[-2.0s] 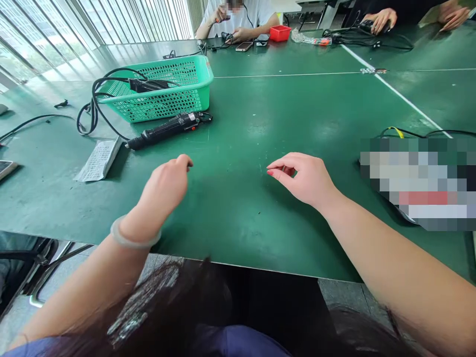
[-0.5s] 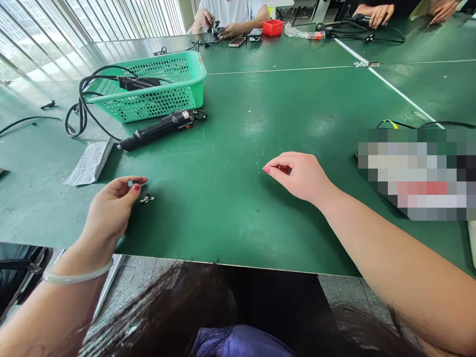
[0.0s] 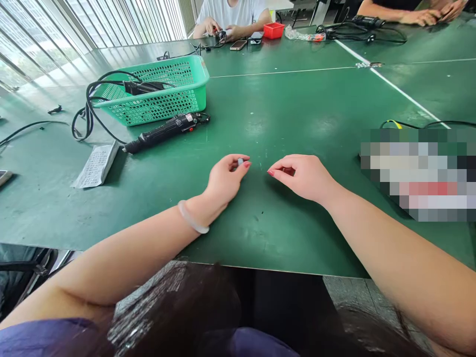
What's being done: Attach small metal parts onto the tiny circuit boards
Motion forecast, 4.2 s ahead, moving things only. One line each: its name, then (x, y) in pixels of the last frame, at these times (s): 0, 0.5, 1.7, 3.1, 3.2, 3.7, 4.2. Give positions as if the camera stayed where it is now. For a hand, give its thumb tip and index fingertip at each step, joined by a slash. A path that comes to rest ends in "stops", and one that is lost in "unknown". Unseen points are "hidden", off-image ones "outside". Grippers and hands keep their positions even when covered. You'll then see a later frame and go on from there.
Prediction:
tiny blue circuit board: (241, 162) (248, 153) (268, 161) (269, 163) (269, 163) (256, 155) (253, 156)
left hand: (248, 163)/(249, 160) (252, 151)/(257, 149) (269, 162)/(274, 153) (267, 166)/(278, 152) (267, 165)/(278, 154) (255, 155)/(256, 151) (252, 155)/(251, 151)
right hand: (271, 171)/(269, 178) (266, 179)/(261, 176) (278, 159)/(274, 162) (273, 166)/(271, 166) (272, 166)/(271, 166) (267, 172)/(263, 168) (268, 183)/(258, 185)

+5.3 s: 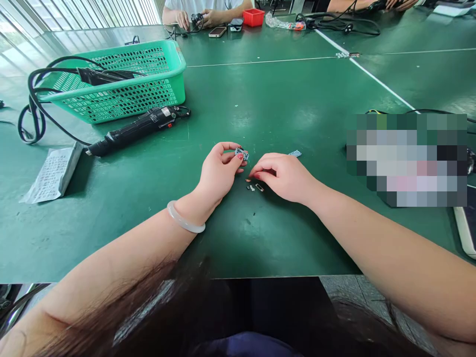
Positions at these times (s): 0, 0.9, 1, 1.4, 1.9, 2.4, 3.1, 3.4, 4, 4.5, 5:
tiny blue circuit board: (242, 155) (255, 164) (256, 165) (260, 167) (240, 150) (247, 157) (257, 164) (248, 155) (253, 156) stops
tiny silver metal piece: (251, 188) (251, 188) (251, 188) (251, 188) (251, 188) (251, 188) (251, 188) (251, 188) (251, 188) (246, 190) (259, 161)
left hand: (243, 154)/(239, 149) (256, 167)/(256, 161) (257, 168)/(257, 162) (262, 168)/(259, 163) (237, 153)/(236, 146) (247, 159)/(243, 154) (257, 168)/(253, 163) (246, 159)/(243, 154) (252, 158)/(247, 155) (249, 158)/(243, 157) (252, 161)/(245, 161)
right hand: (254, 174)/(248, 182) (260, 160)/(261, 166) (260, 160)/(260, 166) (256, 155)/(261, 164) (249, 176)/(247, 177) (256, 163)/(256, 166) (254, 159)/(268, 165) (252, 173)/(262, 170) (260, 171)/(262, 167) (248, 189)/(244, 192) (261, 164)/(256, 162)

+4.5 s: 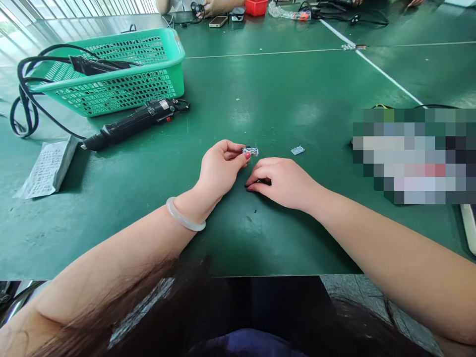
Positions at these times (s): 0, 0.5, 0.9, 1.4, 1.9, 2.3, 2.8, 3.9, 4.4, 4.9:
tiny blue circuit board: (251, 152) (253, 154) (256, 157) (258, 163) (254, 157) (256, 159) stops
tiny silver metal piece: (247, 186) (261, 156) (263, 156) hidden hidden hidden hidden hidden hidden hidden
left hand: (250, 154)/(245, 152) (254, 157)/(246, 157) (258, 159)/(249, 160) (262, 165)/(250, 168) (258, 158)/(246, 161) (262, 161)/(249, 164) (262, 162)/(249, 164) (263, 163)/(248, 164) (260, 162)/(249, 162) (259, 167)/(254, 157)
right hand: (249, 186)/(245, 189) (263, 160)/(258, 158) (264, 157)/(260, 154) (268, 154)/(264, 148) (267, 153)/(264, 146) (264, 157)/(261, 150) (266, 155)/(261, 150) (264, 156)/(262, 147) (258, 164)/(256, 156) (261, 165)/(263, 165)

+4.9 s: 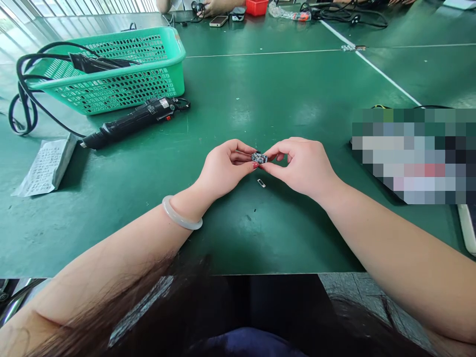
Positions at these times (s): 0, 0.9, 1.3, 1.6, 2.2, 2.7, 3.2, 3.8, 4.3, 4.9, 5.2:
left hand: (258, 165)/(254, 156) (252, 168)/(251, 162) (248, 168)/(250, 156) (260, 180)/(264, 179) (260, 180)/(265, 187) (259, 178)/(258, 184) (258, 173)/(259, 179) (255, 159)/(257, 161) (253, 159)/(257, 162) (250, 165)/(251, 161) (250, 163)/(252, 159)

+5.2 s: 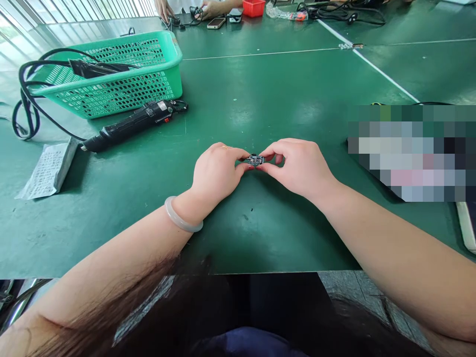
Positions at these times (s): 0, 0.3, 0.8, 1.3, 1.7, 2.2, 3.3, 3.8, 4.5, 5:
tiny blue circuit board: (254, 161) (252, 158) (252, 159) (238, 166) (146, 185) (117, 212) (153, 198) (246, 144) (237, 145) (239, 148)
left hand: (247, 164)/(249, 160) (245, 162)/(248, 159) (255, 165)/(249, 144) (244, 169)/(250, 160) (153, 190)/(161, 185) (116, 211)/(121, 205) (168, 198)/(165, 192) (253, 144)/(255, 140) (240, 146)/(242, 132) (237, 148)/(244, 136)
right hand: (257, 164)/(260, 164) (255, 162)/(258, 163) (257, 162)/(257, 162) (244, 174)/(249, 173) (248, 170)/(249, 170) (252, 166)/(252, 172) (251, 166)/(250, 177) (257, 161)/(256, 170) (249, 170)/(248, 177) (248, 175)/(246, 185)

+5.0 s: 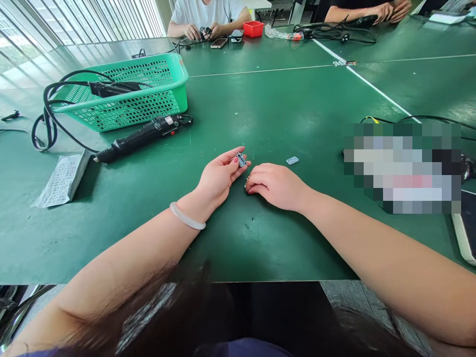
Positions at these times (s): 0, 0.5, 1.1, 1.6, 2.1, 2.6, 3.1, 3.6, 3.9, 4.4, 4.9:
tiny blue circuit board: (241, 160) (256, 166) stops
left hand: (238, 159)/(245, 149) (262, 176)/(265, 156) (264, 175)/(264, 151) (264, 175)/(264, 151) (264, 169)/(263, 152) (261, 170)/(261, 151) (260, 173)/(264, 153) (261, 172)/(264, 156) (259, 170)/(264, 161) (259, 171)/(264, 155) (262, 173)/(266, 154)
right hand: (250, 185)/(248, 194) (258, 162)/(264, 164) (256, 160)/(261, 164) (257, 159)/(262, 165) (256, 158)/(257, 162) (255, 163)/(254, 161) (258, 163)/(257, 166) stops

